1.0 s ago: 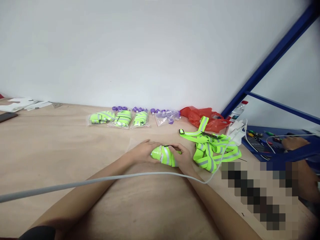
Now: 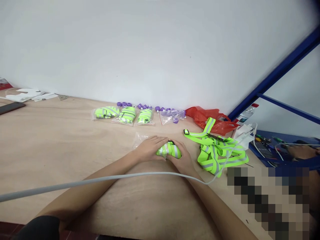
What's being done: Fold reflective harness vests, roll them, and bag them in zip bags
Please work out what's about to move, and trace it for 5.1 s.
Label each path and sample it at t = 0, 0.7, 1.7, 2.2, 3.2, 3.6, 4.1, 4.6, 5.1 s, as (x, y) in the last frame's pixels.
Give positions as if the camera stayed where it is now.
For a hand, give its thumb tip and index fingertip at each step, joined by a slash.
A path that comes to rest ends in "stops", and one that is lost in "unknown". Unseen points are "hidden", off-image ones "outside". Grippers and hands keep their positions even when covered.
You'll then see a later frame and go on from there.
rolled neon reflective vest: (167, 150) (166, 151) (156, 149) (153, 150) (152, 149) (151, 149) (151, 150) (150, 149) (151, 145)
clear zip bag: (148, 144) (151, 147) (153, 149) (154, 150) (153, 150) (152, 150) (151, 150) (150, 150) (153, 145)
left hand: (166, 161)/(171, 140) (167, 160)/(171, 140) (166, 161)/(171, 142) (165, 162)/(171, 144) (167, 165)/(172, 145) (166, 162)/(173, 146) (168, 164)/(174, 145) (166, 161)/(174, 144) (170, 156)/(173, 134)
right hand: (168, 153)/(170, 139) (169, 154)/(171, 140) (167, 154)/(163, 147) (167, 156)/(166, 156) (167, 157)/(165, 161) (164, 160)/(165, 165) (165, 156)/(163, 161) (163, 156)/(163, 159) (178, 146)/(174, 143)

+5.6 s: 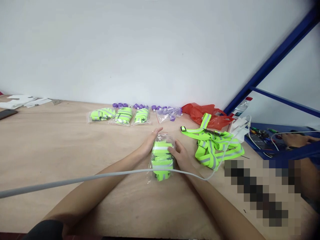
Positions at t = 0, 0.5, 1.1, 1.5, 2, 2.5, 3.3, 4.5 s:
rolled neon reflective vest: (162, 160) (164, 160) (166, 155) (168, 153) (167, 160) (167, 165) stops
clear zip bag: (162, 157) (164, 158) (166, 152) (168, 151) (167, 157) (167, 161) stops
left hand: (159, 128)/(164, 127) (166, 135)/(169, 140) (172, 142)/(171, 138) (169, 137)/(171, 136) (173, 141)/(175, 138) (172, 139)/(169, 143) (174, 142)/(173, 142) (175, 141)/(174, 142)
right hand: (167, 146)/(166, 138) (176, 140)/(170, 139) unknown

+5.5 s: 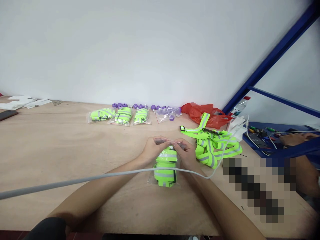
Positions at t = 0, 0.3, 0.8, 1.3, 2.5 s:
rolled neon reflective vest: (166, 167) (166, 166) (165, 167) (165, 167) (163, 157)
clear zip bag: (165, 163) (165, 163) (165, 164) (165, 164) (163, 154)
left hand: (174, 142)/(171, 142) (173, 142)/(171, 142) (173, 142)/(172, 142) (174, 142)/(171, 142) (167, 134)/(162, 138)
right hand: (173, 143)/(171, 145) (173, 143)/(172, 145) (173, 143)/(172, 145) (172, 143)/(171, 146) (181, 138)/(176, 139)

